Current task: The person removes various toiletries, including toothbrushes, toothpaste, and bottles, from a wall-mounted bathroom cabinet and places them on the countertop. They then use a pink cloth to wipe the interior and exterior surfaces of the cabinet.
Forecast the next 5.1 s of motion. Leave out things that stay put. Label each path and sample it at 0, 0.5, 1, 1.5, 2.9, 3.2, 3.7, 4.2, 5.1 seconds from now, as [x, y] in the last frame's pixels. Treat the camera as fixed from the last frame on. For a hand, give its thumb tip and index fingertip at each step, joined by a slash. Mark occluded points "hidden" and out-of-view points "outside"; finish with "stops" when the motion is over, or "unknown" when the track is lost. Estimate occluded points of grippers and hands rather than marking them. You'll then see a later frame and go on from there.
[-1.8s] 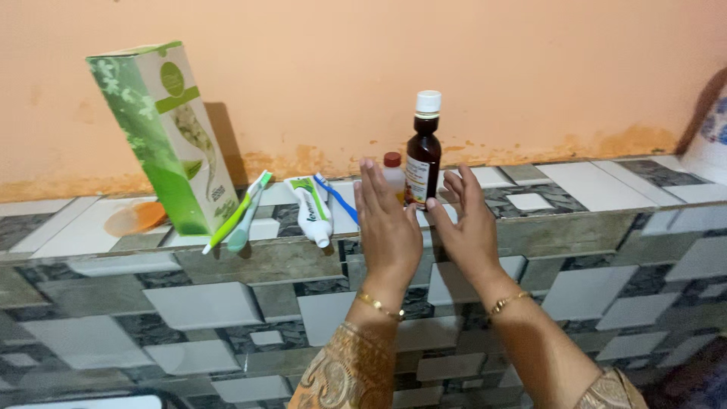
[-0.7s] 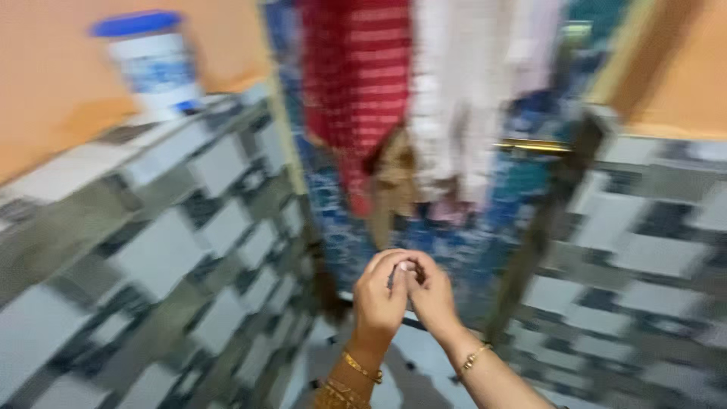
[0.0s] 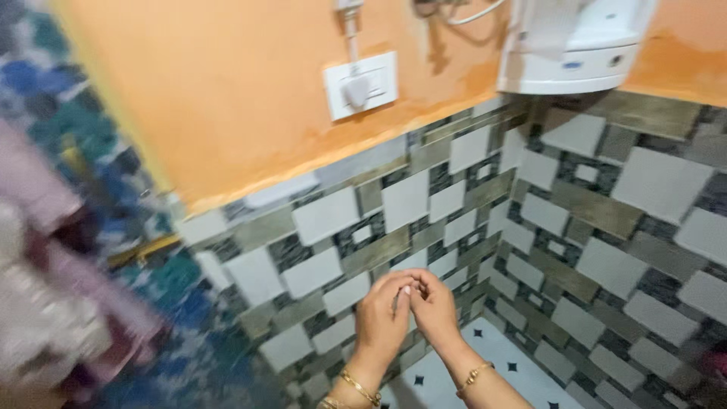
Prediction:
glass jar with gold lid: hidden hidden outside [575, 4] [573, 68] [552, 96] [540, 110] [539, 120] [426, 219]
small dark clip: hidden hidden hidden [532, 27] [532, 27] [532, 27] [529, 29] [537, 30] [442, 201]
left hand: [405, 287]/[409, 280] [486, 183]/[491, 176] [564, 100]/[576, 80] [584, 62]/[588, 43] [555, 62]/[562, 68] [542, 88]/[540, 93] [531, 101]/[527, 109] [529, 112]/[523, 120] [417, 212]/[411, 209]
right hand: [406, 287]/[401, 275] [495, 188]/[490, 184] [585, 80]/[585, 74] [573, 9]/outside [568, 88]/[570, 60] [568, 29]/[564, 21] [540, 35]/[529, 27] [540, 34]/[540, 31] [448, 202]/[444, 195]

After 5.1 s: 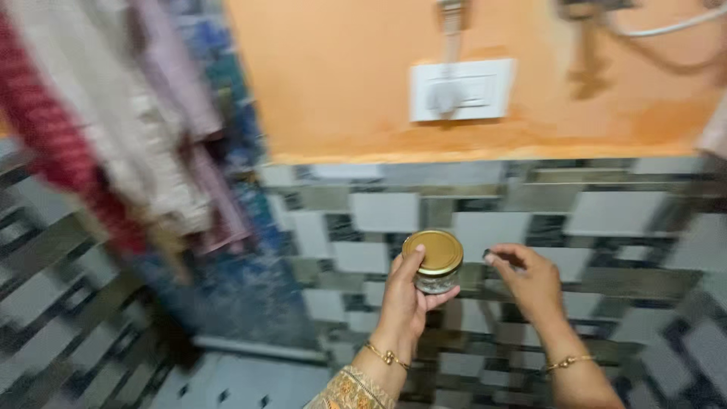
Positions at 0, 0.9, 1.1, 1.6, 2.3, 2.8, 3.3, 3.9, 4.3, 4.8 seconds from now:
glass jar with gold lid: [434, 261] outside outside outside outside outside outside outside hidden hidden
small dark clip: [487, 253] [60, 336] outside outside outside outside hidden hidden hidden hidden
left hand: [420, 247]/[428, 242] outside outside outside outside outside outside outside [41, 301]/[41, 286] [297, 387]/[306, 367]
right hand: [490, 259]/[495, 249] [65, 341]/[68, 330] outside outside outside outside outside outside [146, 314]/[156, 305] outside

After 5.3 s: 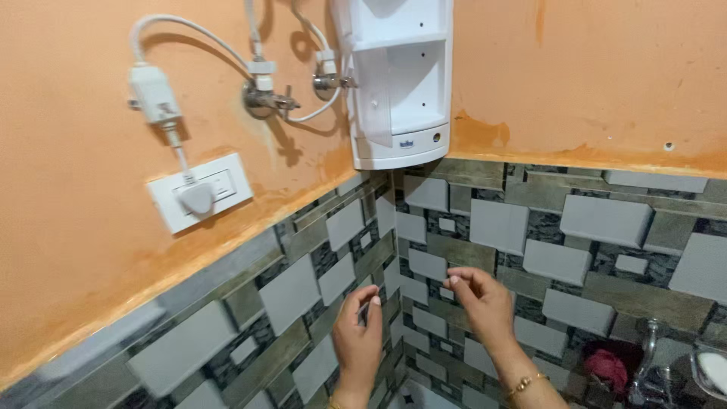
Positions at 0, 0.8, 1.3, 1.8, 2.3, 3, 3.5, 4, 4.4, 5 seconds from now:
white plastic cabinet drawer: [409, 143] [409, 143] [412, 138] [413, 149] [398, 159] stops
bunch of toothbrushes with red toothpaste tube: hidden hidden hidden [404, 146] [404, 146] [421, 154] stops
left hand: [376, 301]/[373, 292] [413, 212]/[410, 210] [411, 197]/[409, 195] [399, 162]/[397, 164] [397, 161]/[395, 159] [398, 161]/[393, 157] [398, 165]/[395, 161] [397, 166]/[395, 163] stops
right hand: [455, 280]/[452, 275] [428, 155]/[440, 131] [423, 154]/[435, 128] [413, 174]/[417, 141] [397, 150]/[402, 130] [397, 165]/[398, 156] [391, 167]/[380, 160] [376, 156]/[366, 147] [368, 149]/[367, 148] [377, 155]/[368, 147]

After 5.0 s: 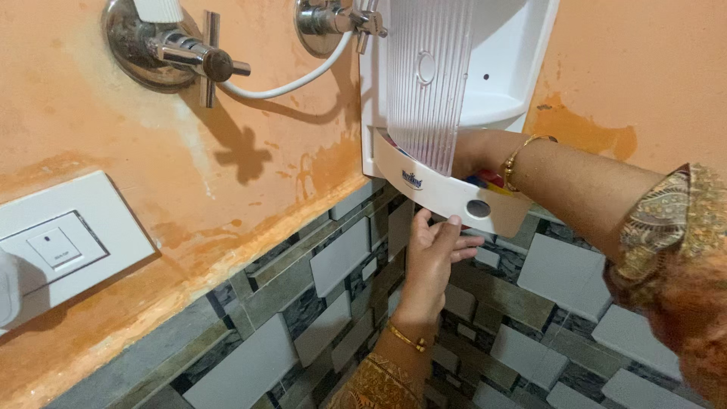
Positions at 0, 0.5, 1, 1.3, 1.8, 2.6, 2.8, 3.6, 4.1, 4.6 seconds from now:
white plastic cabinet drawer: [445, 193] [445, 190] [447, 190] [446, 190] [449, 192] [469, 176] [515, 181] [488, 187] stops
ribbed translucent cabinet door: [426, 68] [426, 68] [426, 68] [426, 68] [426, 68] [468, 67] [465, 55] [550, 75] stops
bunch of toothbrushes with red toothpaste tube: [486, 180] [488, 171] [502, 164] [503, 167] [501, 175] [626, 176] [670, 203] [643, 224] [654, 242] [616, 308]
blue and white toothbrush: hidden hidden hidden hidden hidden hidden hidden hidden [526, 137] [629, 287]
left hand: [454, 218]/[447, 203] [452, 213]/[446, 197] [453, 216]/[454, 206] [485, 224]/[495, 226] [502, 234]/[514, 235] [538, 195]/[535, 149] [512, 179]/[477, 128] [451, 169]/[445, 170] [500, 134]/[499, 131] [678, 311]/[637, 289]
right hand: [412, 174]/[395, 154] [412, 172]/[401, 153] [447, 171]/[445, 149] [481, 189]/[482, 157] [482, 197]/[488, 182] [606, 209]/[604, 180] [652, 234]/[651, 199] [624, 247]/[615, 222] [634, 259]/[627, 233] [602, 339]/[581, 301]

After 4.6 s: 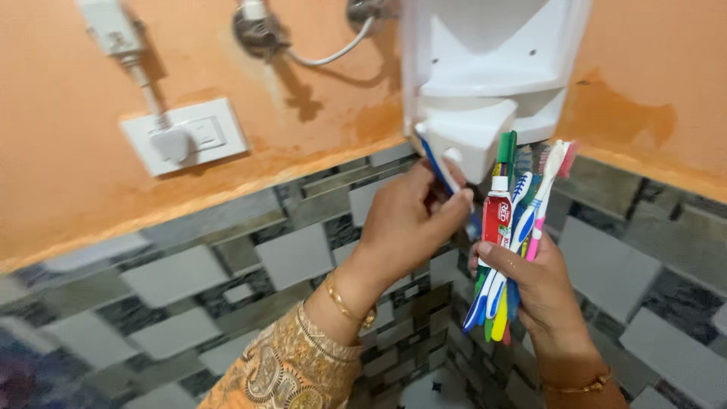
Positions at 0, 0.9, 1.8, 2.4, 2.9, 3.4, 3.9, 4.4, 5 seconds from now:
bunch of toothbrushes with red toothpaste tube: [511, 233] outside hidden hidden hidden hidden hidden hidden hidden
blue and white toothbrush: [443, 176] outside hidden hidden hidden hidden hidden hidden hidden
left hand: [468, 194]/[457, 182] outside unknown
right hand: [483, 248]/[490, 226] outside unknown

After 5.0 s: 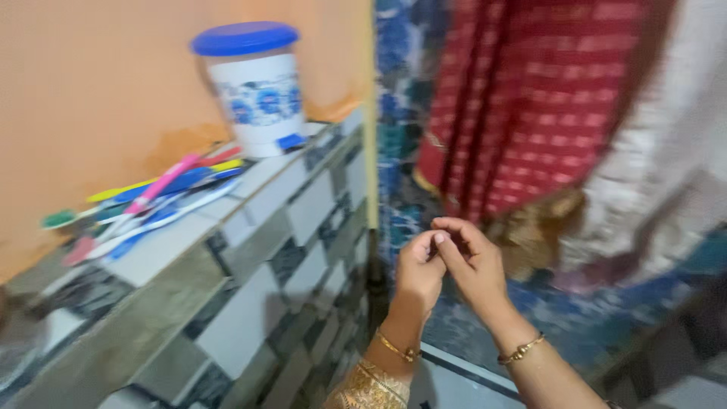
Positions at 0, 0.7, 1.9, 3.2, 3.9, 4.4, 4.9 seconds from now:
left hand: [450, 240]/[454, 233] outside unknown
right hand: [440, 239]/[437, 225] outside unknown

